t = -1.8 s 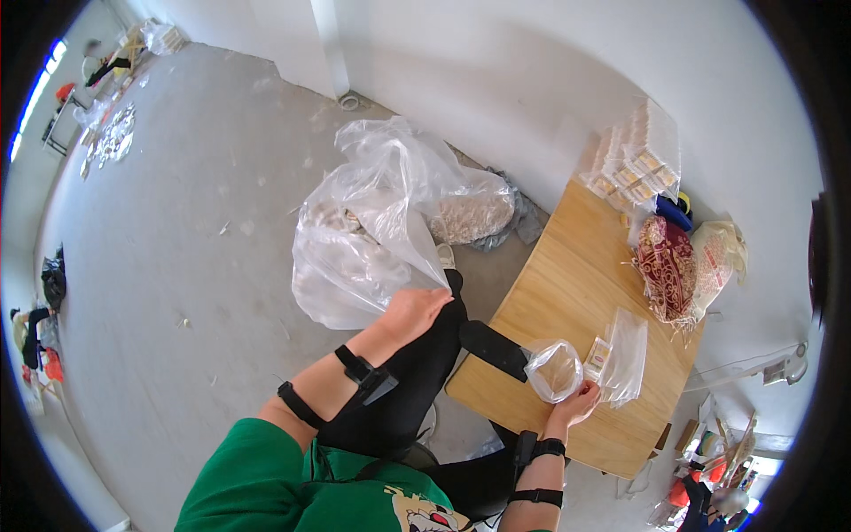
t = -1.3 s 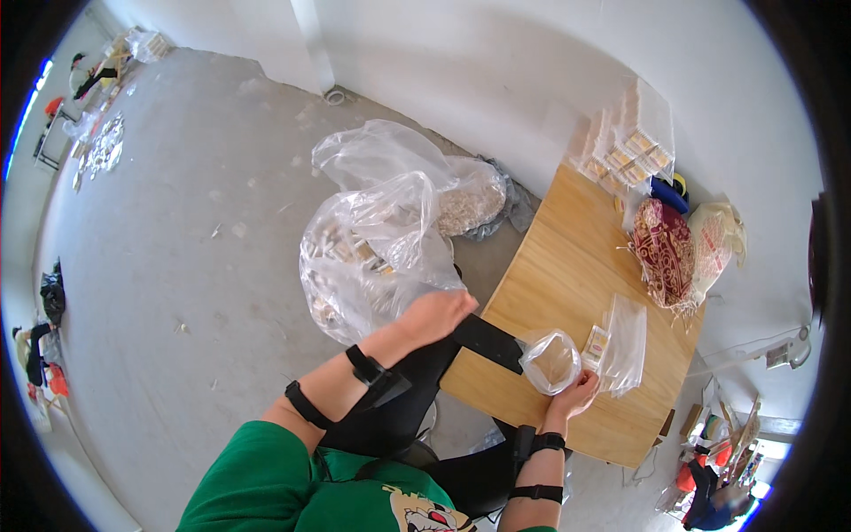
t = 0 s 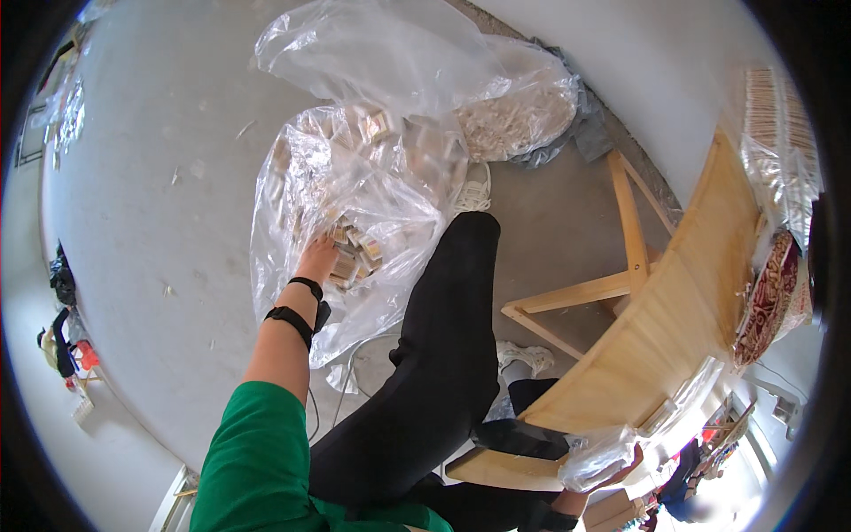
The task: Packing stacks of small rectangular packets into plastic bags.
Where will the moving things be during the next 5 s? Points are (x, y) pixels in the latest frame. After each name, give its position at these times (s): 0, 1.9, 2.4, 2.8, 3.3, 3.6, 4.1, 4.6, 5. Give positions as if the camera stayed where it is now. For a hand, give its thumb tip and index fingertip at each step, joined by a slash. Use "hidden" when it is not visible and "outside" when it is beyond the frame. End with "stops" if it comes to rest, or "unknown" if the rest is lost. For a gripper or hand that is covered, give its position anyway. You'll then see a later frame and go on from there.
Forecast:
small clear bag with rolled rim: (597, 456) (604, 481) (604, 481) (604, 481) (604, 481) (604, 481) (604, 481) (605, 437) (595, 434)
cotton swab packet: hidden (534, 500) outside outside (532, 526) (531, 492) (561, 476) (569, 438) (574, 402)
cotton swab packet: hidden (540, 530) outside outside (571, 524) (603, 444) (606, 465) stops
left hand: (329, 259)/(333, 253) (520, 511)/(519, 502) outside/(548, 520) outside/(549, 525) outside/(550, 511) (533, 497)/(549, 473) (558, 466)/(570, 451) (563, 384)/(576, 363) (556, 383)/(568, 367)
right hand: (623, 447)/(637, 442) (539, 504)/(550, 497) outside/(584, 525) outside/(586, 516) (559, 517)/(594, 490) (596, 439)/(616, 430) (561, 479)/(572, 466) (576, 428)/(590, 418) (551, 422)/(586, 400)

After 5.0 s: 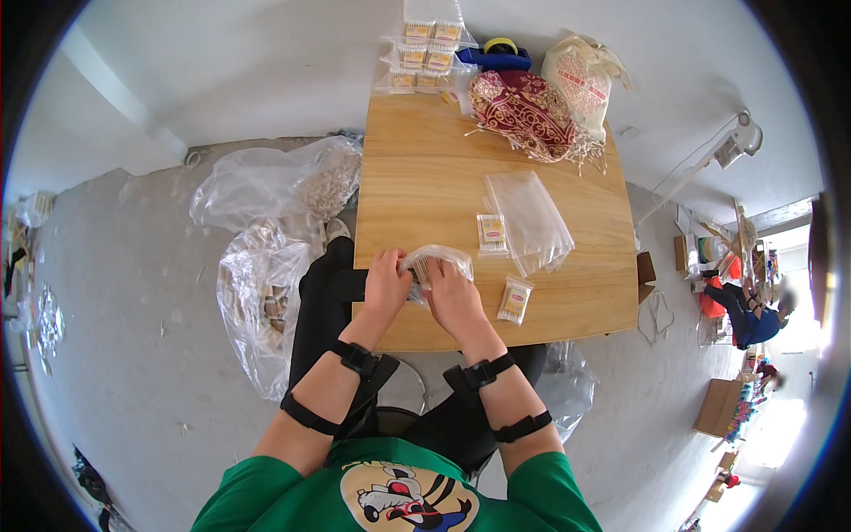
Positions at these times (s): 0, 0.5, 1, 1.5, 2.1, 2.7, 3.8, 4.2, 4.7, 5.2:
small clear bag with rolled rim: (437, 267) (435, 270) (431, 279) (427, 280) (430, 276) (427, 269) (417, 272) (415, 269) (421, 278) (425, 276)
cotton swab packet: (515, 301) (515, 301) (515, 301) (515, 301) (465, 287) hidden hidden hidden (435, 275) hidden
cotton swab packet: (492, 234) (492, 234) (490, 233) (478, 240) (478, 240) (478, 240) (478, 240) (478, 240) (475, 243) hidden
left hand: (402, 270)/(401, 256) (400, 275)/(400, 260) (415, 277)/(395, 243) (407, 274)/(390, 242) (417, 272)/(401, 236) (411, 267)/(396, 235) (421, 290)/(427, 282) (429, 288)/(434, 281) (403, 291)/(383, 271) (406, 286)/(394, 268)
right hand: (426, 296)/(432, 265) (416, 292)/(421, 272) (488, 239)/(506, 229) (515, 261)/(535, 247) (459, 289)/(473, 277) (425, 293)/(421, 269) (445, 281)/(458, 265) (446, 277)/(453, 272) (476, 246)/(490, 235) (432, 289)/(422, 283)

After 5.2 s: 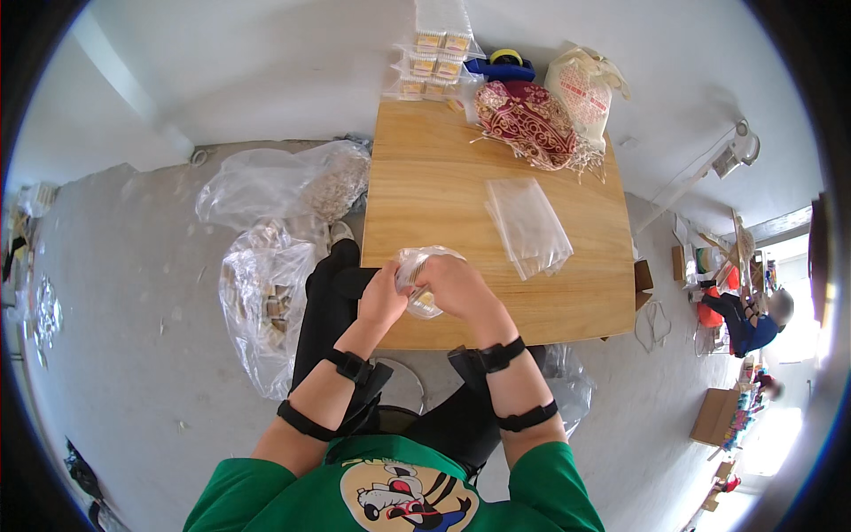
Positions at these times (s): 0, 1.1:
left hand: (409, 287)/(397, 270) (413, 276)/(407, 253)

